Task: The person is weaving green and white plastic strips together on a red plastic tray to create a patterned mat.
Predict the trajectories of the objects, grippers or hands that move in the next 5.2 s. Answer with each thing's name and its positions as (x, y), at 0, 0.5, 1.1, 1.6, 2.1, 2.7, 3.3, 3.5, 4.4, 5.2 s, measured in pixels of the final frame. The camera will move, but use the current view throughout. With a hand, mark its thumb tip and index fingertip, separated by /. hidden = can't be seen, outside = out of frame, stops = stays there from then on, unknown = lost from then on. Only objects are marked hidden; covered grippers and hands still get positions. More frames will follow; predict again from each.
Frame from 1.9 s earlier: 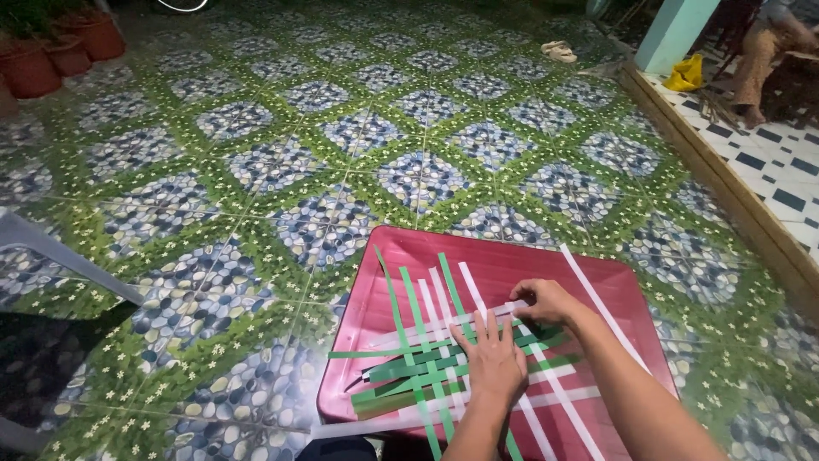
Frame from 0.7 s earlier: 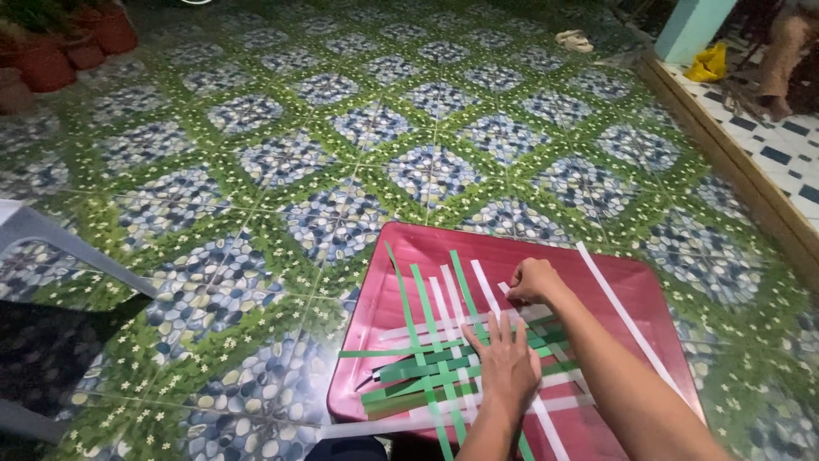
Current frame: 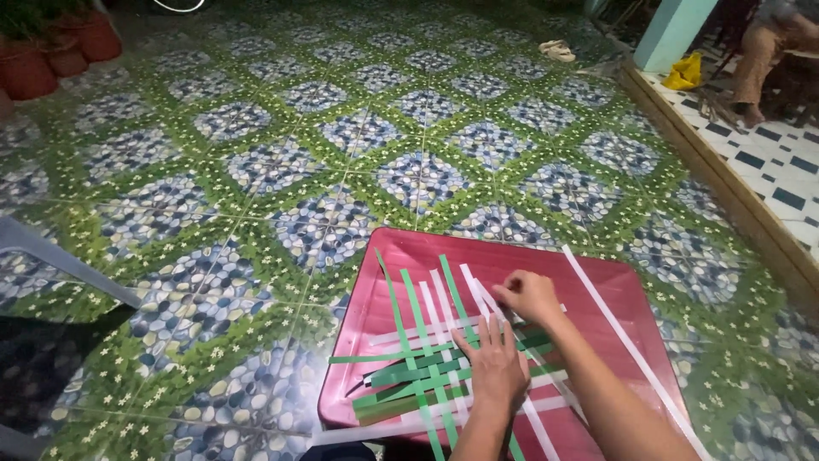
white plastic strip: (530, 351) (534, 372) (537, 379) (538, 383) (534, 378) (522, 373) (518, 368) stops
left hand: (521, 352)/(504, 319) (503, 354)/(501, 316) (506, 352)/(508, 326) (513, 377)/(480, 322) (523, 396)/(484, 328) (521, 390)/(481, 328) (513, 389)/(476, 327) (510, 389)/(473, 327) (498, 383)/(474, 326) (510, 396)/(496, 337)
right hand: (494, 290)/(503, 296) (536, 391)/(542, 369) (560, 400)/(562, 382) (555, 400)/(559, 383) (529, 381)/(539, 381) (504, 349)/(523, 364) (496, 354)/(521, 350) (494, 356)/(510, 347) (496, 359)/(496, 351) (498, 357)/(517, 339)

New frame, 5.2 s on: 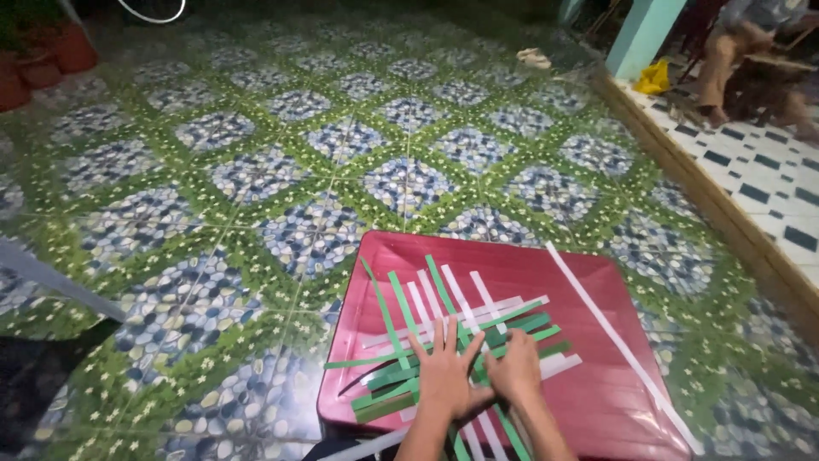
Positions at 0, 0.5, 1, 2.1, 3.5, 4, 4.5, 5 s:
white plastic strip: (513, 364) (501, 363) (496, 365) (492, 360) (500, 357) (496, 352) stops
left hand: (502, 391)/(486, 336) (500, 397)/(484, 337) (497, 395)/(481, 335) (467, 368)/(435, 324) (459, 397)/(431, 340) (479, 392)/(433, 340) stops
right hand: (488, 356)/(507, 338) (488, 350)/(498, 331) (489, 355)/(488, 335) (462, 359)/(479, 335) (462, 364)/(463, 342) (447, 353)/(455, 336) (440, 352)/(455, 335) (440, 351)/(464, 332)

